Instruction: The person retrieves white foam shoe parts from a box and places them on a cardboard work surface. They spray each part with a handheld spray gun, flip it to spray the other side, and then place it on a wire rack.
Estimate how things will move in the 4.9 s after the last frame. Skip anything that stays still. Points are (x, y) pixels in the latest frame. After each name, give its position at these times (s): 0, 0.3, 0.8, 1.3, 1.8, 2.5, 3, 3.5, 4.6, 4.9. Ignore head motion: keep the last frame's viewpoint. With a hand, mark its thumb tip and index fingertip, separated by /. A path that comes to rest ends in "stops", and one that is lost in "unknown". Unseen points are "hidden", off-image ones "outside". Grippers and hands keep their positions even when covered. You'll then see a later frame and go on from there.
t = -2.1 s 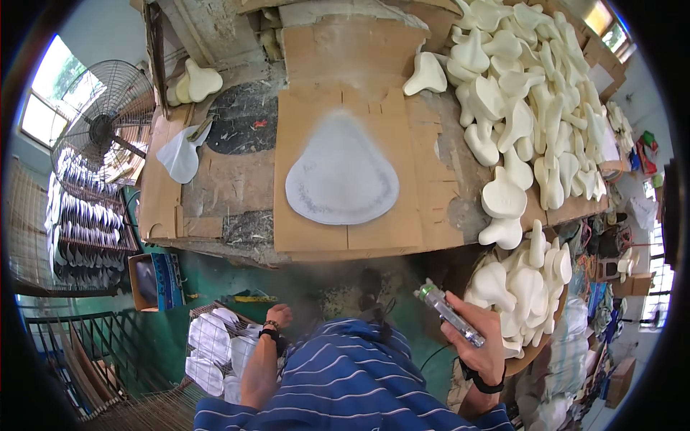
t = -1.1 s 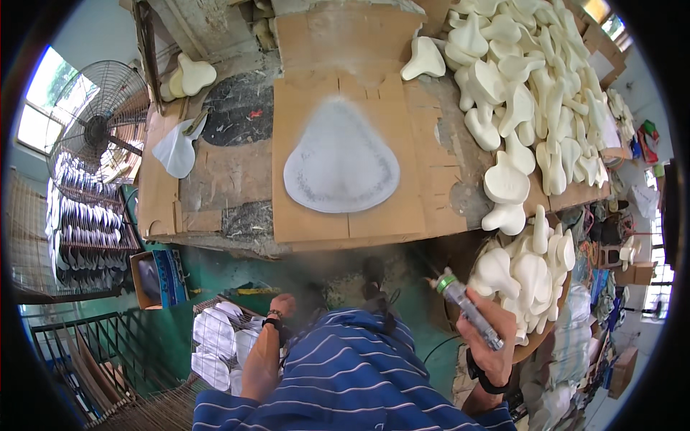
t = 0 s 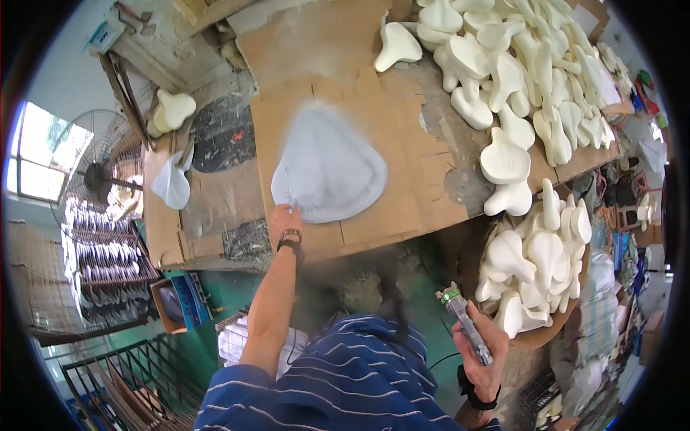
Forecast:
metal spray gun with green collar: (465, 323) (457, 324) (457, 318) (457, 330) (454, 313) (400, 297) (356, 281) (319, 226) (297, 296) (276, 301)
white pear-shaped fabric piece: (328, 169) (330, 166) (325, 169) (313, 169) (298, 104) (193, 240) (199, 271) (199, 286) (240, 381) (210, 391)
left hand: (298, 210)/(287, 207) (289, 205)/(282, 203) (303, 213)/(300, 212) (301, 212)/(300, 210) (255, 107)/(258, 93) (175, 266)/(161, 237) (187, 296)/(173, 269) (187, 320)/(171, 298) (252, 377)/(251, 375) (219, 393)/(216, 388)
right hand: (457, 337)/(470, 306) (451, 333)/(461, 302) (452, 335)/(461, 299) (453, 341)/(462, 309) (447, 329)/(455, 296) (406, 310)/(394, 282) (363, 292)/(346, 259) (330, 237)/(324, 207) (302, 300)/(295, 291) (283, 309)/(280, 302)

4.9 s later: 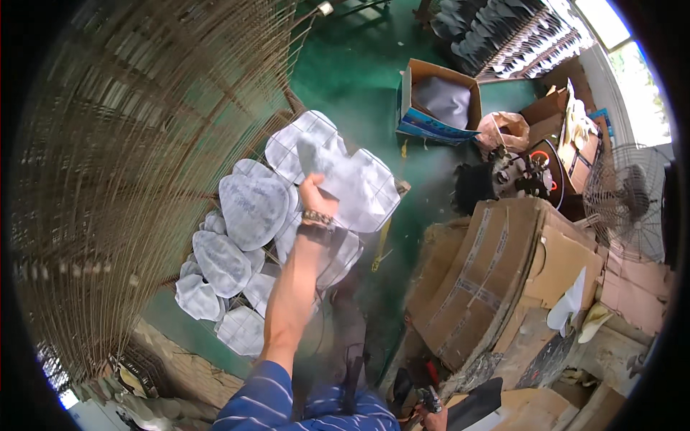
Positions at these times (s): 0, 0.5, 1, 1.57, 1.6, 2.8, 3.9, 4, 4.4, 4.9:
metal spray gun with green collar: (428, 400) (421, 379) (402, 410) outside outside outside outside outside outside outside
white pear-shaped fabric piece: (336, 180) (305, 144) (321, 168) stops
white pear-shaped fabric piece with dark back: (474, 405) (474, 405) (474, 405) (474, 405) (474, 405) outside (466, 415) stops
left hand: (320, 176)/(327, 162) (278, 177)/(282, 184) (402, 329)/(400, 323) (453, 375)/(452, 365) (455, 375)/(455, 365) outside/(490, 426) (447, 418)/(471, 405) (447, 417)/(471, 407) (440, 412)/(452, 410) (440, 406)/(442, 411)
right hand: (420, 409)/(424, 396) (416, 387)/(420, 371) (396, 417)/(409, 405) outside outside outside outside outside outside outside

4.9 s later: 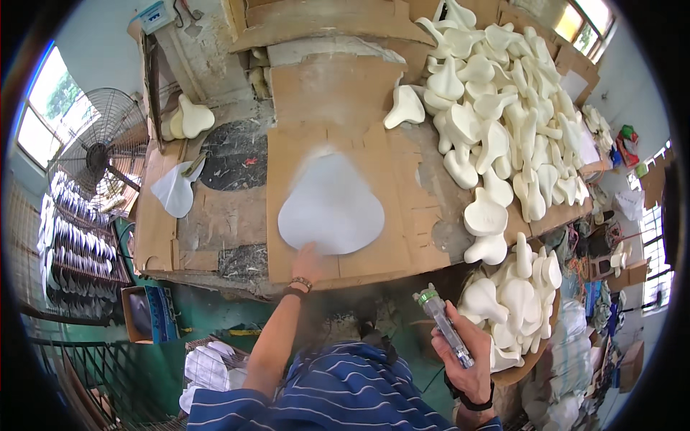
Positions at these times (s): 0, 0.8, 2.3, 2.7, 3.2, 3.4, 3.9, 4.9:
metal spray gun with green collar: (444, 326) (439, 320) (386, 262) (384, 262) (381, 263) (386, 264) (392, 267) (433, 355)
left hand: (313, 266)/(318, 260) (307, 253)/(310, 243) (315, 168)/(315, 160) (313, 166)/(312, 151) (312, 167)/(311, 158) (365, 212)/(366, 216) (428, 429)/(465, 410) (278, 359)/(285, 359)
right hand: (436, 344)/(448, 306) (430, 337)/(442, 299) (391, 269)/(394, 268) (391, 268)/(393, 267) (387, 268)/(391, 268) (387, 269)/(391, 270) (394, 272)/(396, 268) (429, 368)/(434, 332)

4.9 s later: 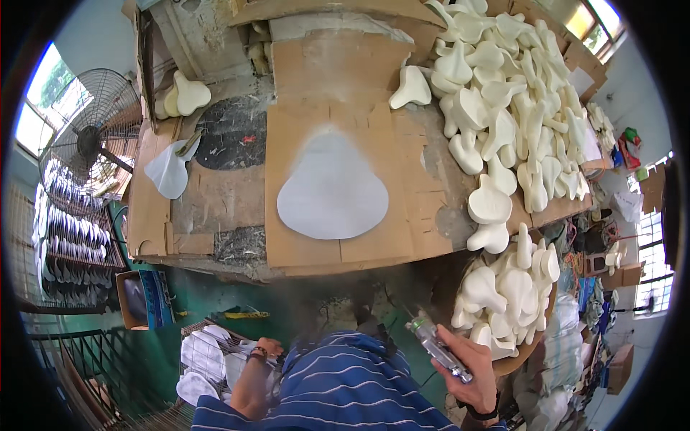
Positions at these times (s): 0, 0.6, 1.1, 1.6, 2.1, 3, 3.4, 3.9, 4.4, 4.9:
metal spray gun with green collar: (438, 348) (438, 345) (422, 343) (436, 300) (442, 312) (441, 338) (456, 338) (463, 333) (425, 377) (430, 368)
left hand: (278, 346)/(284, 346) (282, 323)/(286, 317) (278, 333)/(286, 328) (279, 333)/(287, 327) (283, 326)/(288, 321) (289, 328)/(293, 325) (291, 328)/(294, 323) (289, 323)/(293, 318) (283, 328)/(289, 327) (279, 291)/(283, 284)
right hand: (434, 361)/(439, 324) (444, 355)/(444, 319) (437, 363)/(422, 321) (433, 316)/(439, 278) (437, 326)/(444, 286) (448, 349)/(446, 313) (457, 352)/(459, 316) (457, 346)/(471, 311) (425, 388)/(431, 355) (415, 382)/(431, 356)

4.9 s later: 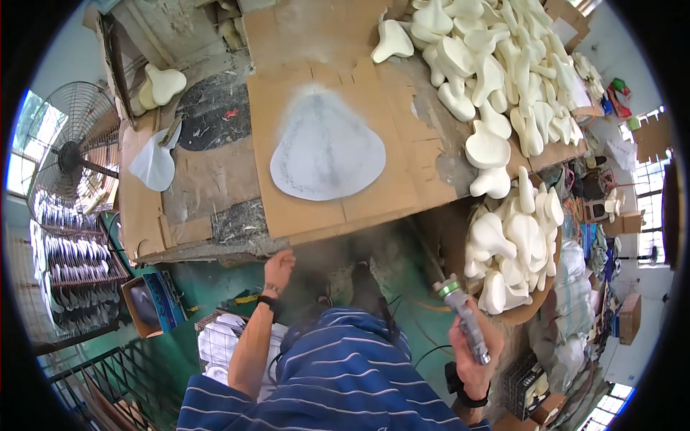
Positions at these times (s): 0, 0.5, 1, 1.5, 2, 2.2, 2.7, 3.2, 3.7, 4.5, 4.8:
metal spray gun with green collar: (464, 318) (482, 301) (476, 268) (475, 218) (439, 211) (430, 210) (391, 222) (288, 283) (224, 333) (242, 303) (243, 329)
white pear-shaped fabric piece with dark back: (326, 150) (326, 150) (327, 150) (330, 146) (340, 111) (322, 60) (203, 255) (211, 368) (213, 378) (219, 373) (221, 379)
left hand: (287, 262)/(290, 253) (291, 199)/(279, 193) (290, 201)/(279, 196) (290, 196)/(279, 191) (294, 123)/(297, 111) (259, 102)/(268, 76) (215, 295)/(198, 264) (239, 379)/(226, 368) (232, 393)/(221, 375) (236, 391)/(226, 372) (237, 395)/(228, 375)
right hand: (450, 335)/(464, 305) (477, 313)/(482, 282) (478, 283)/(475, 248) (472, 237)/(472, 198) (440, 224)/(435, 194) (430, 221)/(424, 193) (394, 233)/(382, 221) (293, 293)/(281, 280) (230, 337)/(217, 328) (247, 308)/(238, 297) (247, 333)/(238, 324)

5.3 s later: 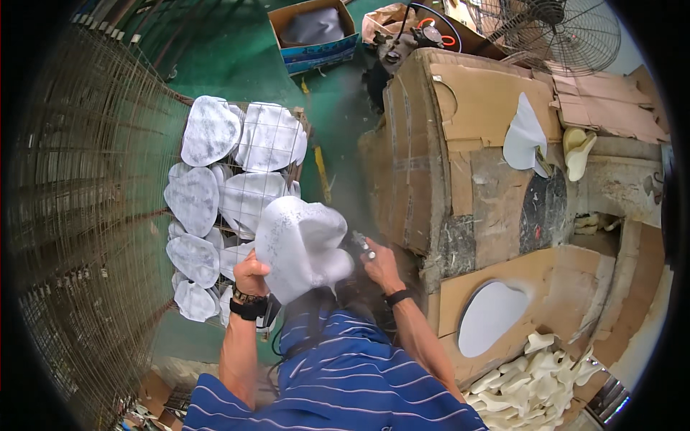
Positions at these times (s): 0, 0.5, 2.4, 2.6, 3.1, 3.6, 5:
metal spray gun with green collar: (363, 246) (383, 276) (371, 271) (372, 270) (371, 265) (371, 266) (333, 242)
white pear-shaped fabric piece with dark back: (301, 247) (287, 166) (244, 90) (244, 89) (244, 101) (244, 91) (270, 170)
left hand: (262, 268)/(284, 240) (263, 178)/(273, 158) (229, 108)/(229, 98) (229, 103)/(229, 94) (232, 107)/(232, 102) (230, 119)/(230, 109) (251, 185)/(258, 173)
right hand: (366, 256)/(365, 241) (381, 286)/(383, 272) (369, 278)/(370, 266) (367, 277)/(368, 266) (365, 274)/(369, 268) (366, 277)/(370, 271) (345, 250)/(338, 233)

